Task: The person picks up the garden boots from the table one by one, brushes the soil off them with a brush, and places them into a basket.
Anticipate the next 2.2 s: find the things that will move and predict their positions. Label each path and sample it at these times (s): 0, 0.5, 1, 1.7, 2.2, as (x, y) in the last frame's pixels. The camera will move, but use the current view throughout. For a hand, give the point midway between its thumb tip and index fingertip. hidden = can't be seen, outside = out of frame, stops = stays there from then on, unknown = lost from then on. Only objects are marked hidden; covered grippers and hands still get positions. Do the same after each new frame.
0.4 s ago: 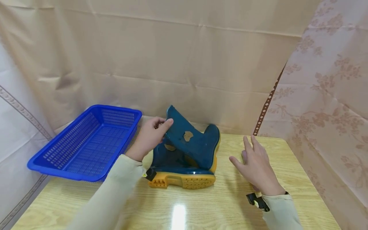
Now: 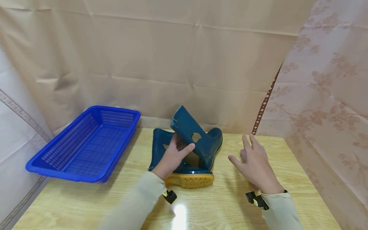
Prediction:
teal rubber boot with yellow sole: (199, 139) (199, 140) (203, 136) (204, 130) (204, 126)
left hand: (187, 135) (192, 139) (198, 140) (197, 125) (196, 113)

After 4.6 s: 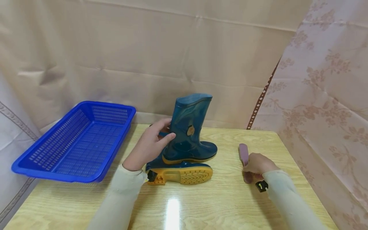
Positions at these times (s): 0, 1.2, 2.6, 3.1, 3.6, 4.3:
pink scrub brush: (245, 160) (231, 133) (214, 126) (208, 130) (202, 135) (206, 136)
right hand: (247, 173) (233, 145) (217, 138) (213, 135) (209, 139) (212, 139)

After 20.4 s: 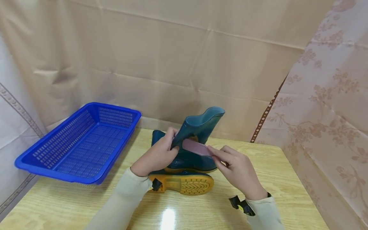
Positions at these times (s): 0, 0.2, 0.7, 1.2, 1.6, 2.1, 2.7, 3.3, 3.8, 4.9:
pink scrub brush: (204, 150) (204, 151) (205, 149) (206, 147) (203, 147) (208, 147) (206, 147) (208, 147) (206, 151) (212, 151)
right hand: (211, 154) (211, 154) (211, 153) (213, 152) (210, 152) (215, 151) (213, 152) (215, 152) (213, 154) (219, 153)

